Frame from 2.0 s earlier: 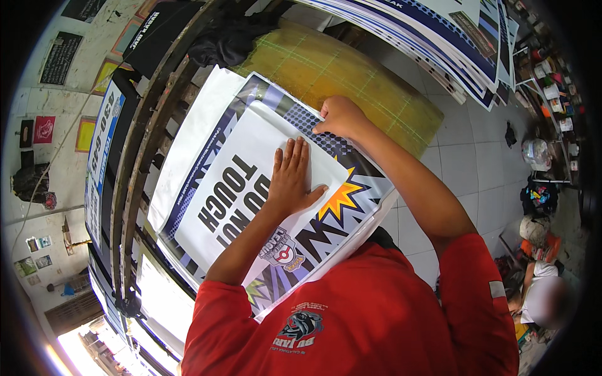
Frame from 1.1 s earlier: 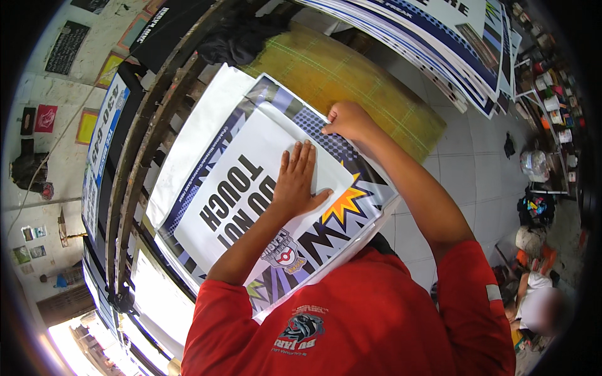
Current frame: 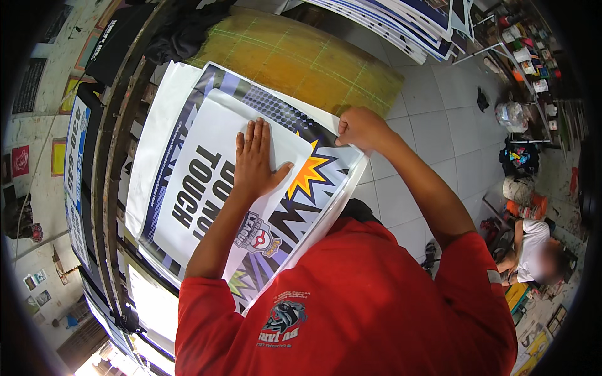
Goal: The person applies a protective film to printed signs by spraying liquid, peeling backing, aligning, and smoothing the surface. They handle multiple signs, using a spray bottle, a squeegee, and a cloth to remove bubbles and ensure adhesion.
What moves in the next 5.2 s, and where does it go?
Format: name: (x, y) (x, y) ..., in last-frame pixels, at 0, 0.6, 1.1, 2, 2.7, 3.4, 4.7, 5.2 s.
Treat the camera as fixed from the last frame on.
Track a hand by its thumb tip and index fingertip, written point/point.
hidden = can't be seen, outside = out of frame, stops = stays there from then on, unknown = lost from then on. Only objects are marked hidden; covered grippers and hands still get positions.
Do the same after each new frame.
"DO NOT TOUCH" printed sign sheet: (241, 185) (241, 187) (236, 187) (234, 183) stops
right hand: (341, 146)/(344, 137) (341, 142)/(344, 137) (315, 122)/(323, 116) (307, 106)/(309, 106) (275, 103)/(282, 89) (276, 102)/(282, 90) (291, 110)/(298, 100) (290, 109)/(296, 100)

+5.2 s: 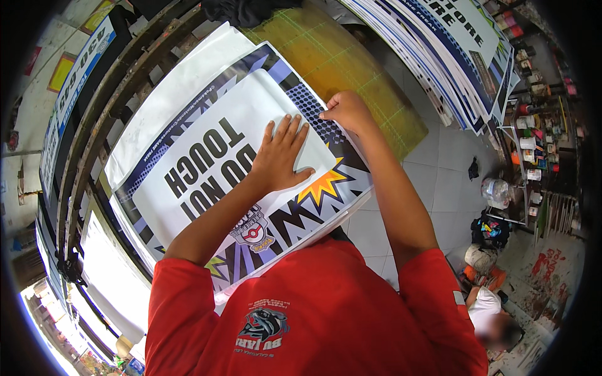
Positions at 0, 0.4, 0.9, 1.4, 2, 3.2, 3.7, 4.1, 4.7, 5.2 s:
"DO NOT TOUCH" printed sign sheet: (240, 164) (242, 163) (232, 165) (234, 163) (238, 160) (241, 152) (235, 152) (237, 152) stops
left hand: (310, 170)/(305, 126) (308, 171)/(302, 126) (303, 158)/(299, 117) (282, 89)/(272, 58) (265, 69)/(276, 56) (260, 49)/(254, 45) (261, 40)/(270, 31) (265, 37)/(272, 35) (267, 39)/(274, 38) (267, 33)/(272, 35)
right hand: (321, 119)/(329, 112) (322, 116)/(327, 112) (323, 114)/(328, 112) (321, 118)/(325, 115) (323, 118)/(323, 115) (317, 107)/(324, 106) (282, 60)/(286, 56) (276, 49)/(282, 48) (281, 49)/(284, 52) (280, 44)/(280, 49)

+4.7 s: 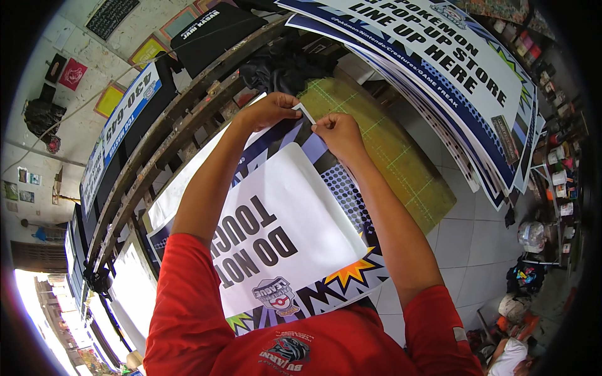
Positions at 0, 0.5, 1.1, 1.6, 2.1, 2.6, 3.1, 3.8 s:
"DO NOT TOUCH" printed sign sheet: (273, 227) (273, 229) (272, 228) (277, 231) (292, 237) (285, 236) (278, 234) (269, 228)
left hand: (300, 116)/(307, 115) (299, 110)/(304, 112) (299, 107)/(300, 110) (288, 105)/(290, 106) (270, 96)/(273, 98) (277, 100)/(278, 103) (284, 102)/(282, 103) (293, 96)/(295, 100)
right hand: (313, 129)/(316, 130) (311, 124)/(312, 128) (307, 122)/(312, 126) (344, 146)/(338, 148) (384, 257)/(385, 250) (376, 231)/(378, 228) (362, 210)/(366, 213) (324, 130)/(327, 130)

